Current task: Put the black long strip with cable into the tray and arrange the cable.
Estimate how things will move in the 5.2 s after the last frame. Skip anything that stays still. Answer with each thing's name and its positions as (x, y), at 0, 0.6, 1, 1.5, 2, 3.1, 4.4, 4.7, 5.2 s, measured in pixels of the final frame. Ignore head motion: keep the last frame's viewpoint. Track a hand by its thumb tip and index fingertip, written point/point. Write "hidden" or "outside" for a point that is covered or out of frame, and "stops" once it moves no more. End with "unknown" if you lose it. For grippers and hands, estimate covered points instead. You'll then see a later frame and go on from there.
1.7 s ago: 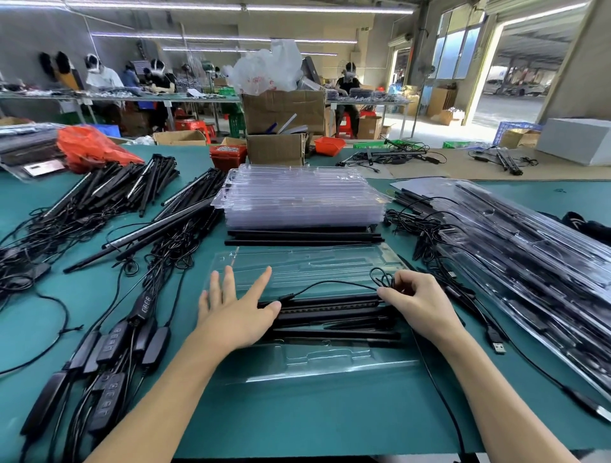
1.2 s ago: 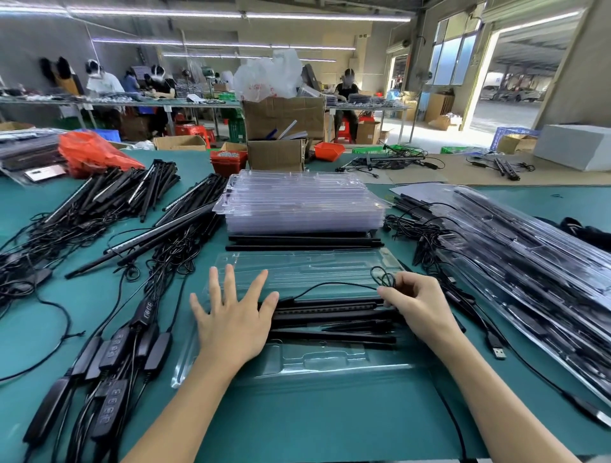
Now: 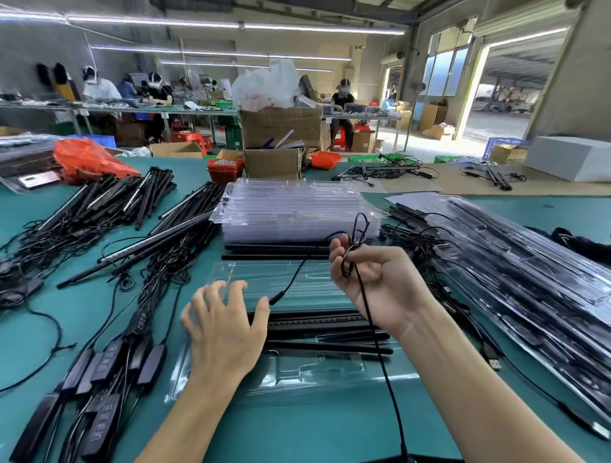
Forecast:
black light strip with cable and inline controller: (310, 325) (298, 326) (296, 328) (300, 324) (300, 324) (304, 323) (311, 321) stops
left hand: (260, 294)/(245, 287) (390, 390)/(390, 407) (377, 300)/(381, 319) (304, 281)/(295, 290) (256, 239)/(253, 236) (303, 214)/(318, 210) (303, 344)/(322, 330) (325, 358)/(331, 344) (331, 377)/(330, 376)
right hand: (343, 259)/(338, 238) (321, 284)/(321, 263) (331, 282)/(327, 288) (366, 274)/(362, 279) (365, 274)/(359, 275) (386, 291)/(385, 284) (395, 277)/(397, 268) (412, 278)/(405, 255) (409, 280)/(405, 262)

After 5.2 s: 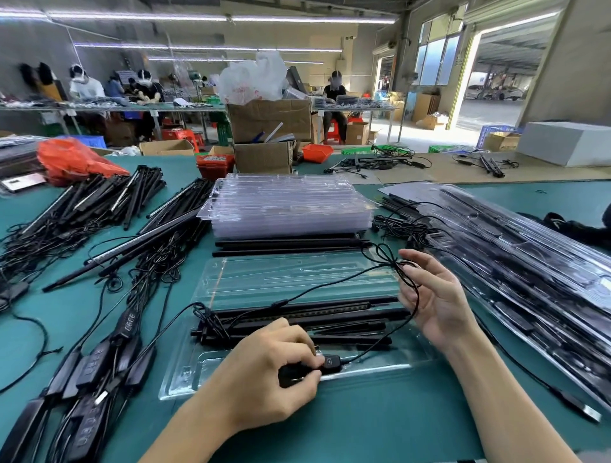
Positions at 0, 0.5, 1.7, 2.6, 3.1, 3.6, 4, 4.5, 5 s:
black light strip with cable and inline controller: (301, 318) (298, 318) (314, 326) (310, 321) stops
left hand: (324, 373)/(322, 371) (323, 379)/(327, 361) (345, 312)/(335, 306) (291, 309)/(279, 282) (272, 301)/(256, 266) (270, 312)/(262, 271) stops
right hand: (401, 271)/(397, 253) (402, 267)/(394, 258) (370, 299)/(383, 305) (397, 261)/(390, 256) (399, 271)/(393, 269) (394, 282)/(384, 260) (364, 318)/(360, 313) (368, 355)/(381, 341) (373, 357)/(399, 339)

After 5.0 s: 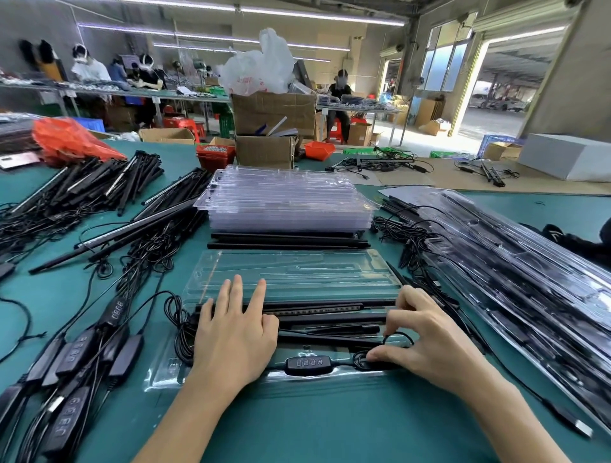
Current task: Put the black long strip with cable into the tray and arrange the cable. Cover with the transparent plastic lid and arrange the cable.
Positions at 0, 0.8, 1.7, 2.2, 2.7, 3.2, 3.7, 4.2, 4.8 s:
clear plastic clamshell tray: (294, 313) (294, 313) (293, 313) (291, 305) (294, 306) (296, 315) (295, 310) (300, 320) (309, 326)
left hand: (262, 308)/(258, 269) (261, 309)/(253, 267) (213, 277)/(180, 276) (188, 259)/(191, 258) (213, 258)/(201, 251) (188, 353)/(181, 258) (219, 248)/(208, 261) (210, 291)/(210, 278) (266, 314)/(268, 285)
right hand: (367, 360)/(394, 343) (363, 350)/(394, 346) (358, 356)/(397, 348) (358, 353)/(398, 348) (358, 352)/(397, 346) (357, 351)/(397, 346) (357, 351)/(389, 343) (355, 350)/(395, 343) (354, 344)/(369, 330)

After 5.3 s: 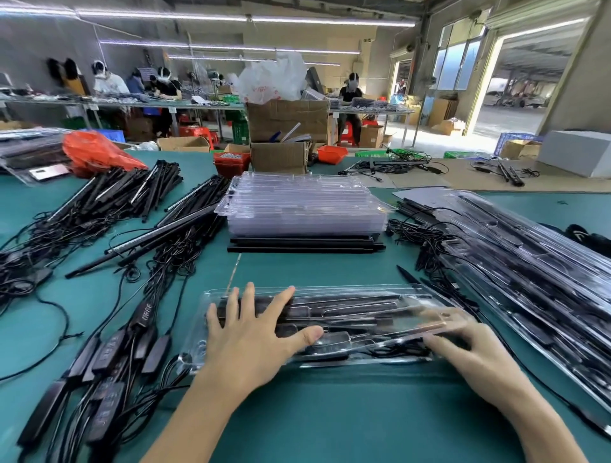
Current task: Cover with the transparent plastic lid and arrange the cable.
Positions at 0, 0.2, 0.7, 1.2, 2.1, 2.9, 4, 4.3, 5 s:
left hand: (317, 325)/(289, 280) (318, 325)/(290, 279) (316, 327)/(292, 280) (316, 334)/(290, 281) (309, 328)/(285, 276) (307, 327)/(289, 281) (293, 302)/(273, 272) (304, 310)/(274, 271) (318, 328)/(274, 271)
right hand: (420, 340)/(415, 341) (442, 340)/(454, 363) (472, 332)/(449, 312) (448, 318)/(448, 342) (425, 322)/(437, 333) (415, 310)/(437, 305) (339, 321)/(365, 324) (339, 319)/(365, 322) (311, 336)/(349, 305)

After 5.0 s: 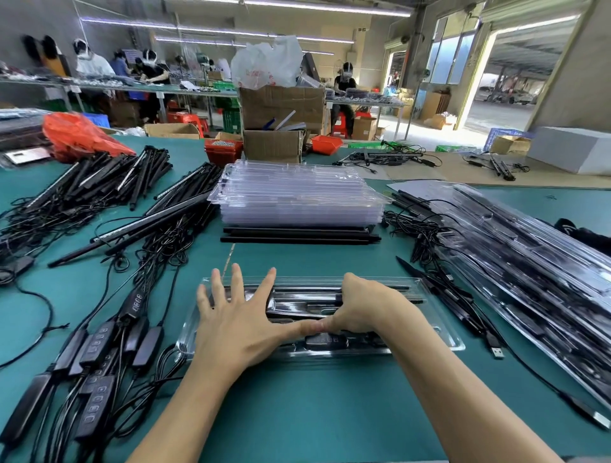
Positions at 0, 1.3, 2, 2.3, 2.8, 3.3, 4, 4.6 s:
black light strip with cable and inline controller: (305, 311) (305, 311) (315, 291) (318, 294) (319, 282) (340, 265) (463, 178) (458, 233)
clear plastic clamshell tray: (317, 316) (317, 316) (318, 296) (319, 297) (321, 283) (345, 265) (465, 184) (468, 236)
left hand: (316, 319)/(270, 262) (324, 329)/(272, 265) (311, 285)/(275, 257) (308, 316)/(305, 296) (290, 318)/(286, 308) (294, 317)/(281, 296) (272, 344)/(266, 353) (341, 246)/(343, 244)
right hand: (308, 327)/(346, 296) (320, 326)/(342, 304) (325, 301)/(303, 334) (325, 319)/(314, 339) (328, 299)/(310, 320) (337, 282)/(337, 294) (447, 187)/(426, 193) (408, 226)/(396, 231)

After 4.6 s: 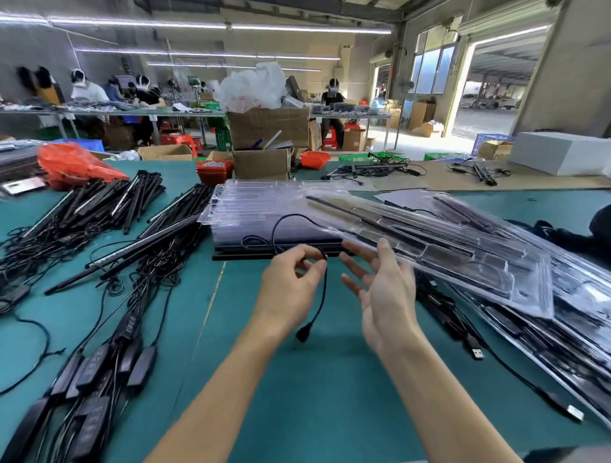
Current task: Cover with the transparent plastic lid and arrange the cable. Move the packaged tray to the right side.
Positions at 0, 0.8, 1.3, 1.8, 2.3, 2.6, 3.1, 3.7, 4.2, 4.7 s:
black light strip with cable and inline controller: (420, 244) (489, 227) (493, 234) (489, 228) (479, 225) stops
clear plastic clamshell tray: (430, 246) (493, 227) (495, 234) (491, 228) (481, 225) stops
left hand: (322, 260)/(324, 258) (292, 308)/(295, 299) (291, 312)/(296, 305) (293, 318)/(300, 309) (293, 314)/(299, 312) (291, 314)/(298, 313) (298, 310)/(296, 297) (285, 255)/(276, 258) (248, 239)/(238, 232) (241, 226)/(242, 227)
right hand: (382, 239)/(373, 243) (462, 211)/(461, 216) (471, 224)/(455, 224) (473, 222)/(449, 229) (369, 246)/(370, 249) (313, 282)/(322, 275) (343, 271)/(364, 261) (360, 262)/(354, 265) stops

